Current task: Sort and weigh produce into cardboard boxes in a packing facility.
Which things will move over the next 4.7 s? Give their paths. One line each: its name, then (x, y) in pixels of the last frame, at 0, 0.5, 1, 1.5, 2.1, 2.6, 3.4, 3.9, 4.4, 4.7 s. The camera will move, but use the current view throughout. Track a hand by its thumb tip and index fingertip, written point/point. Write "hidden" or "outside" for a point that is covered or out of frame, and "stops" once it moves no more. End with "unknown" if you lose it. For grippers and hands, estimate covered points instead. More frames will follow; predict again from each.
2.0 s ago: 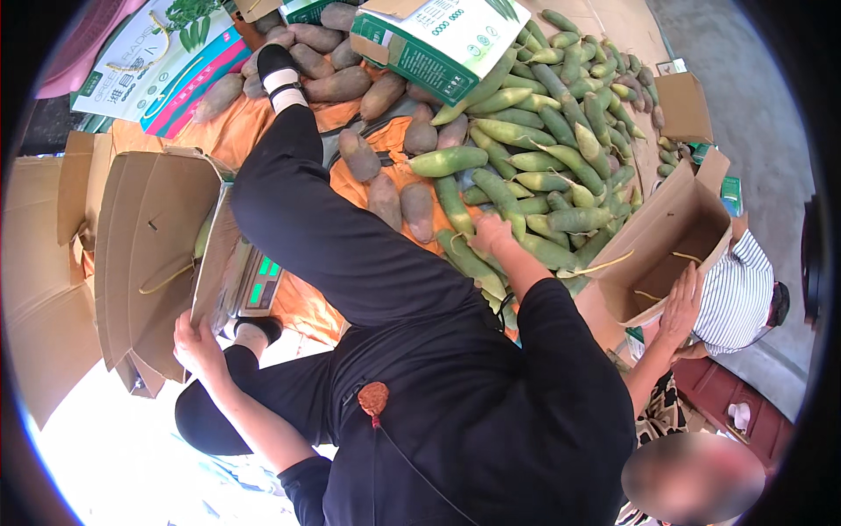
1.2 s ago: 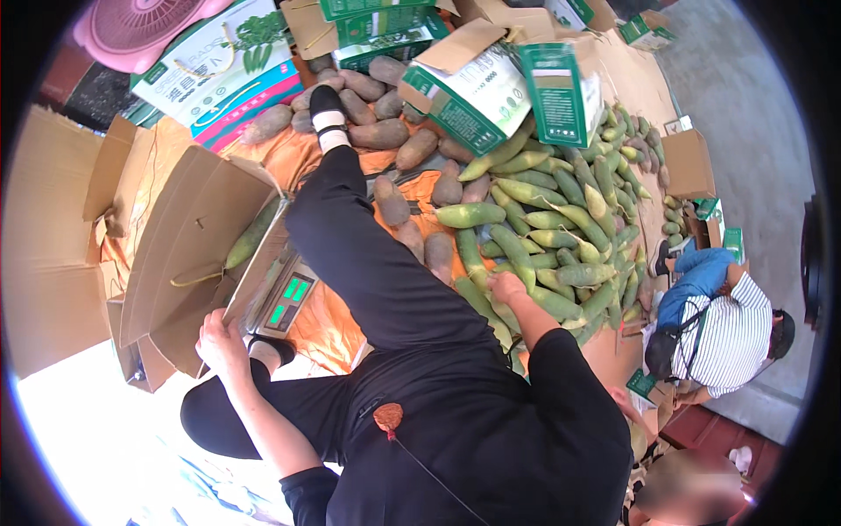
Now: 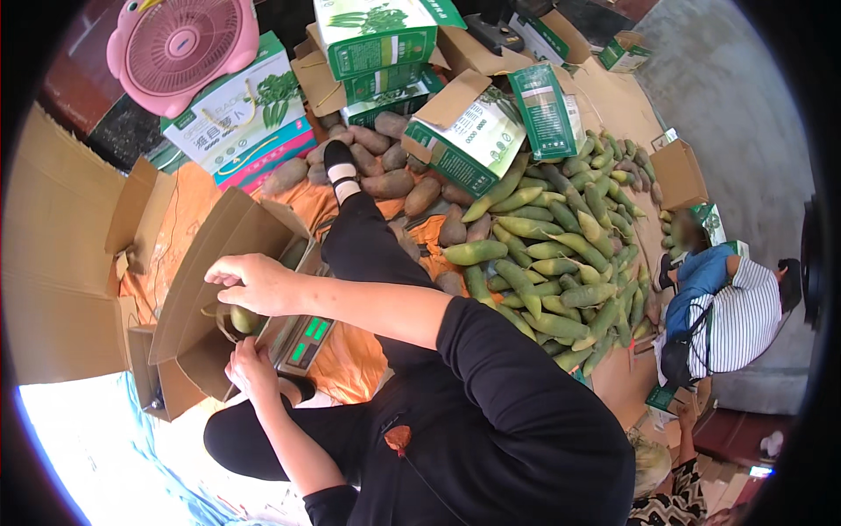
green and white radish box: (545, 112) (545, 112) (555, 105) (552, 106) (545, 105) (515, 115) (470, 122) stops
left hand: (262, 350)/(256, 343) (258, 354)/(251, 346) (251, 361)/(242, 353) (252, 369)/(245, 364) (254, 364)/(247, 357) (258, 359)/(251, 353) stops
right hand: (221, 289)/(214, 280) (441, 155)/(438, 149) (517, 119)/(516, 112) (533, 78)/(532, 67) (547, 111)/(545, 111) (490, 111)/(487, 110) (378, 138)/(376, 134) (453, 300)/(447, 293) (503, 299)/(509, 287) (515, 307)/(532, 289)

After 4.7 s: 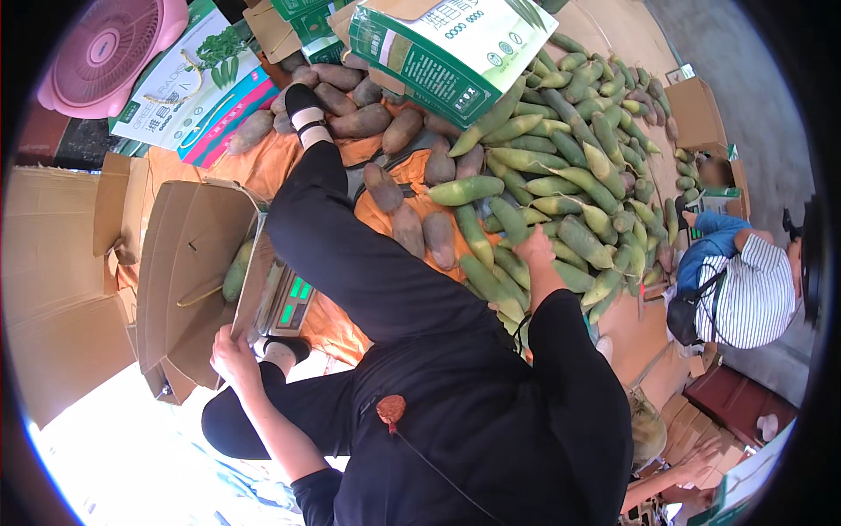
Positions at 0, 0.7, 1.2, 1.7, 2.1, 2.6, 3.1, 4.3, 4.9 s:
curved green radish: (511, 221) (483, 210) (225, 212) (230, 252) (235, 276) stops
plump green radish: (465, 191) (465, 191) (465, 191) (465, 191) (465, 191) (458, 186) (478, 189) (225, 202) (231, 247)
right hand: (516, 249)/(535, 229) (493, 244)/(499, 224) (269, 221)/(233, 175) (211, 303)/(196, 289) (428, 155)/(428, 144) (448, 184)/(449, 172) (443, 182)/(441, 180) (206, 173)/(196, 196) (365, 155)/(355, 148)

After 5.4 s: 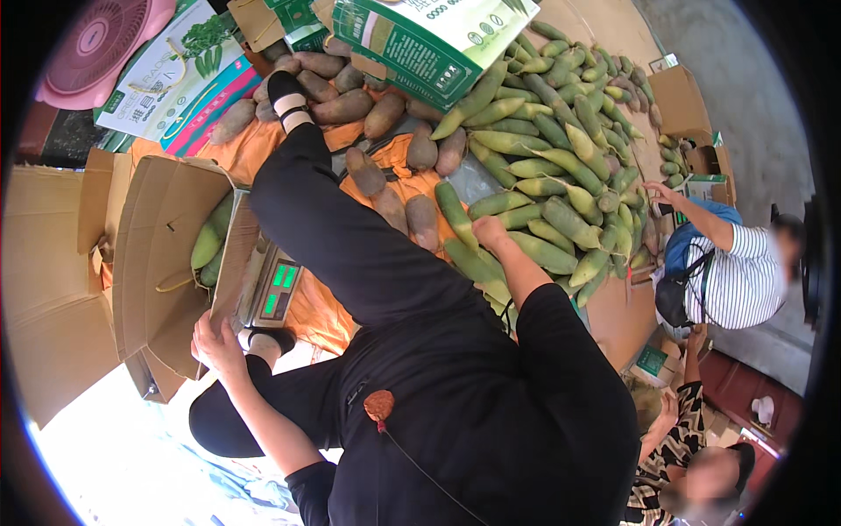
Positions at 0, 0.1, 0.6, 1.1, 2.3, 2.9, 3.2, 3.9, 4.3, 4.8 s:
long green radish: (456, 216) (456, 216) (449, 215) (443, 210) (454, 201) (394, 130) (249, 133) (206, 298) stops
left hand: (221, 324)/(207, 314) (219, 327)/(205, 317) (216, 330)/(202, 320) (221, 334)/(208, 324) (202, 340)/(192, 332) stops
right hand: (471, 227)/(471, 229) (472, 242)/(476, 242) (465, 249)/(468, 250) (462, 242)/(466, 244) (467, 207)/(469, 212) (427, 145)/(423, 143) (268, 135)/(262, 133) (359, 135)/(354, 131) (425, 219)/(420, 221) (415, 231)/(416, 233)

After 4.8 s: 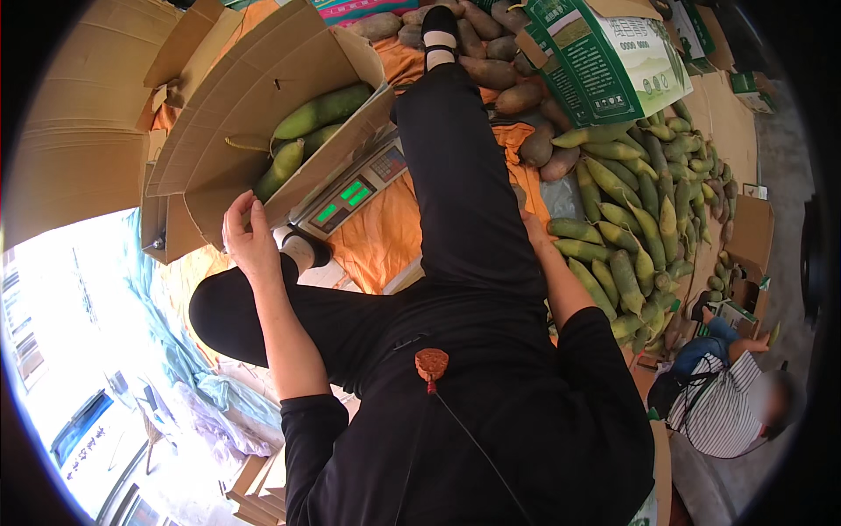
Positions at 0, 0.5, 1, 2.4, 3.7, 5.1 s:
green radish: hidden hidden hidden (533, 232) (306, 150) (344, 141)
left hand: (257, 201)/(252, 193) (259, 199)/(254, 190) (258, 197)/(253, 189) (254, 202)/(256, 194) (219, 221)/(225, 213) (223, 214)/(225, 229)
right hand: (504, 217)/(503, 220) (505, 220)/(503, 221) (500, 226)/(501, 231) (530, 253)/(552, 236) (323, 112)/(298, 77) (377, 66)/(396, 57)

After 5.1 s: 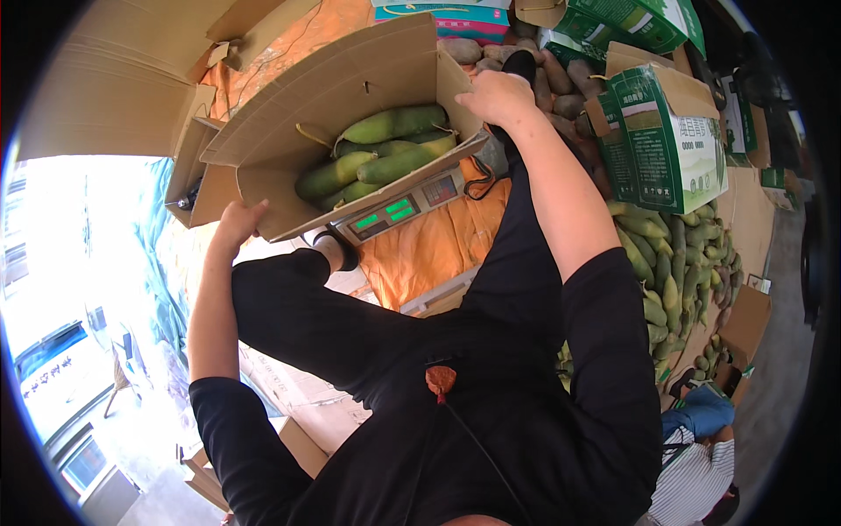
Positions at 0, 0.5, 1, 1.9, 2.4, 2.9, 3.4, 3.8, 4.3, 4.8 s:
open cardboard box with rope handle: (348, 138) (339, 135) (251, 155) (302, 397) (315, 384) stops
green and white radish box: (660, 134) (660, 134) (660, 134) (660, 134) (660, 134) (660, 134) (660, 134) (660, 134) (683, 139) (686, 166)
left hand: (264, 201)/(261, 216) (260, 199)/(254, 217) (196, 233)/(199, 241) (243, 404)/(245, 406) (213, 390)/(210, 388) (198, 289)/(188, 278) (283, 187)/(282, 169) (320, 184)/(320, 171) stops
right hand: (459, 100)/(477, 94) (458, 92)/(479, 95) (357, 61)/(375, 68) (313, 347)/(315, 342) (256, 341)/(259, 335) (224, 293)/(228, 289) (493, 145)/(487, 144) (604, 105)/(609, 100) (625, 88)/(624, 82) (656, 182)/(656, 182)

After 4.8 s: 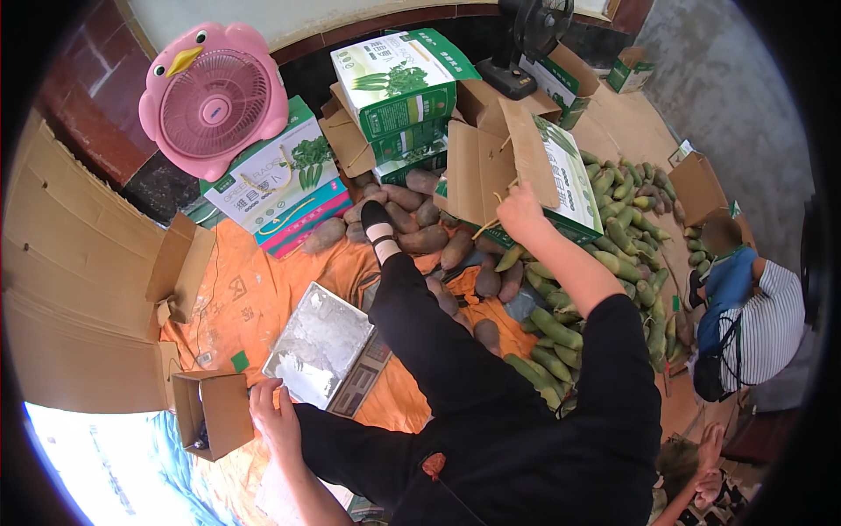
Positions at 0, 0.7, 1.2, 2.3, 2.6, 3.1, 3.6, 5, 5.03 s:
green and white radish box: (526, 178) (498, 167) (283, 256) (299, 337) (289, 344) (281, 351) stops
pale green radish: hidden hidden hidden hidden hidden (561, 303) (561, 306) (292, 330) (278, 355)
left hand: (282, 390)/(280, 384) (281, 398)/(277, 391) (275, 406)/(270, 399) (276, 425)/(260, 407) (297, 427)/(281, 405) (316, 400)/(295, 378) (305, 398)/(297, 393) (313, 399)/(310, 392) (313, 399)/(310, 393)
right hand: (511, 216)/(512, 215) (535, 79)/(540, 87) (294, 173)/(304, 158) (342, 326)/(342, 331) (329, 353)/(330, 358) (356, 336)/(356, 333) (547, 300)/(544, 292) (344, 235)/(351, 264) (321, 259)/(330, 281)

